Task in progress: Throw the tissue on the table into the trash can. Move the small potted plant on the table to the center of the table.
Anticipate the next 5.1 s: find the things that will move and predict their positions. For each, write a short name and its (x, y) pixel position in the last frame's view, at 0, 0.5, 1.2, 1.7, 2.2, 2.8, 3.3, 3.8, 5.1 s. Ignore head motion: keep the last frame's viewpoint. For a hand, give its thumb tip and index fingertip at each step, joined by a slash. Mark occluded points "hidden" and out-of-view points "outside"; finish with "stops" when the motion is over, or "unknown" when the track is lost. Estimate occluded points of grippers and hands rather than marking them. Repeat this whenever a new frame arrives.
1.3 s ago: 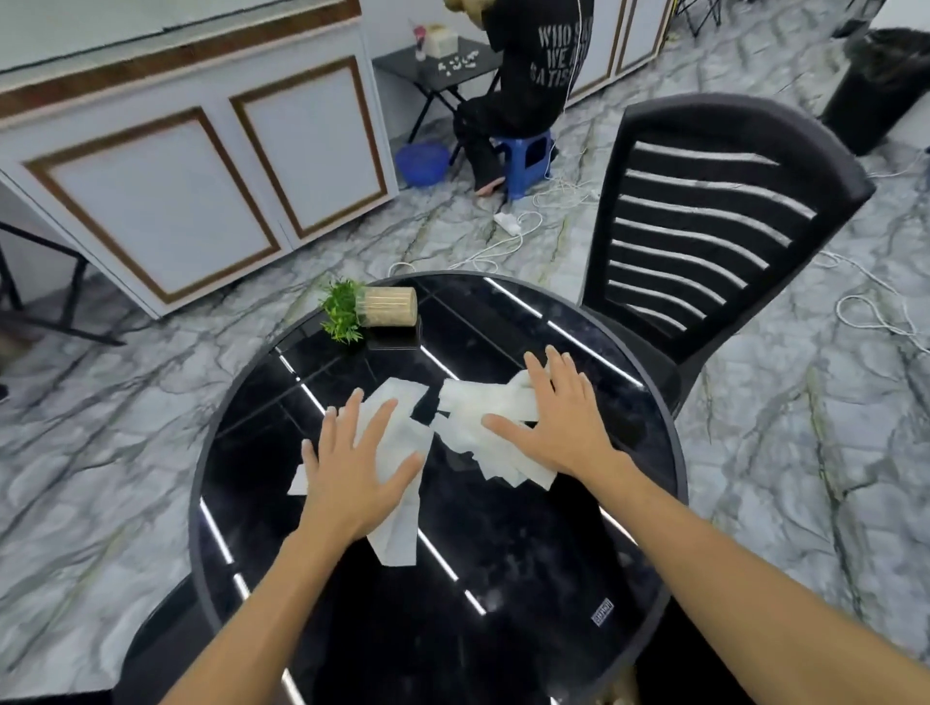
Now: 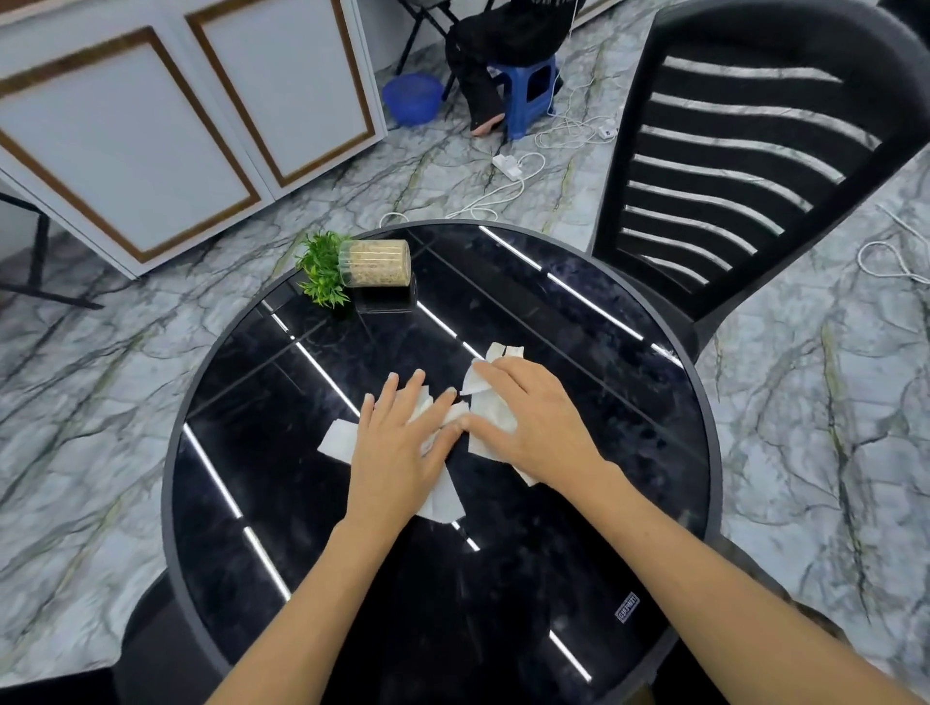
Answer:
white tissue with straight edges: (407, 456) (421, 499) (676, 691) outside outside outside hidden hidden hidden
crumpled white tissue: (496, 408) (531, 448) (808, 657) outside outside outside hidden hidden hidden
small potted plant: (357, 266) (357, 266) (357, 266) (357, 266) (357, 266) (357, 266) (357, 266) (357, 266) (399, 292)
left hand: (456, 423)/(448, 393) (454, 452)/(457, 429) (728, 650)/(719, 609) (749, 696)/(733, 654) (662, 689)/(625, 635) outside/(757, 672) (625, 655)/(558, 541) (378, 384)/(348, 347) (379, 383)/(339, 346)
right hand: (464, 414)/(484, 368) (519, 440)/(513, 418) (792, 631)/(785, 599) outside/(798, 674) (695, 699)/(711, 652) outside/(840, 668) (727, 627)/(725, 493) (432, 354)/(462, 290) (385, 334)/(413, 283)

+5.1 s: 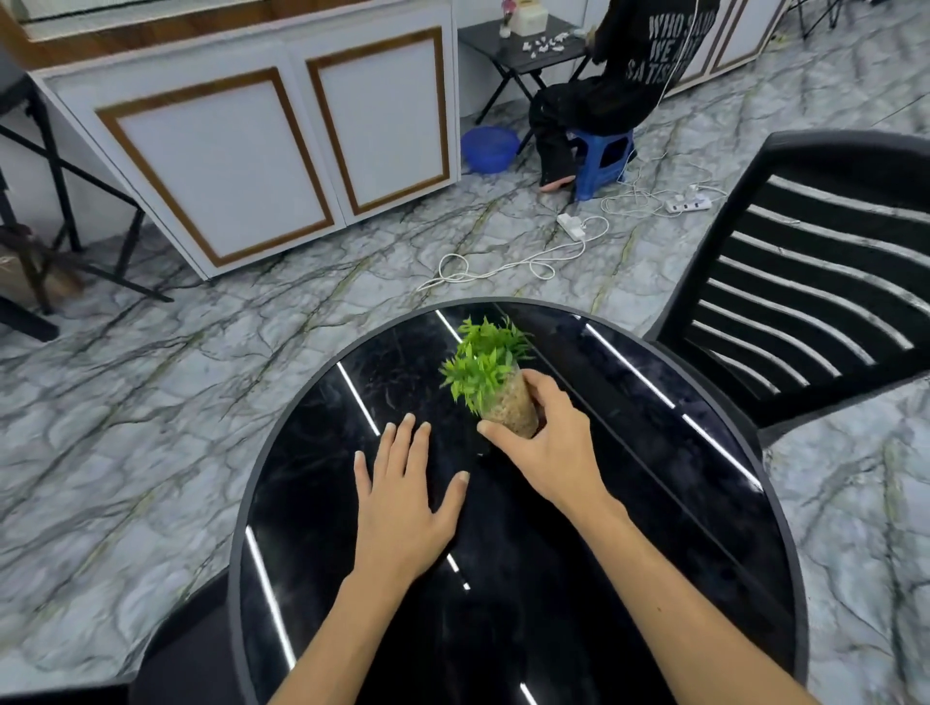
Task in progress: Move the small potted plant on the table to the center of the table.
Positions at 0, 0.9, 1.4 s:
small potted plant: (494, 382) (523, 472) (522, 478)
left hand: (462, 472)/(423, 420) (480, 565)/(435, 503) (480, 564)/(436, 502)
right hand: (478, 426)/(510, 377) (494, 522)/(527, 471) (494, 533)/(528, 476)

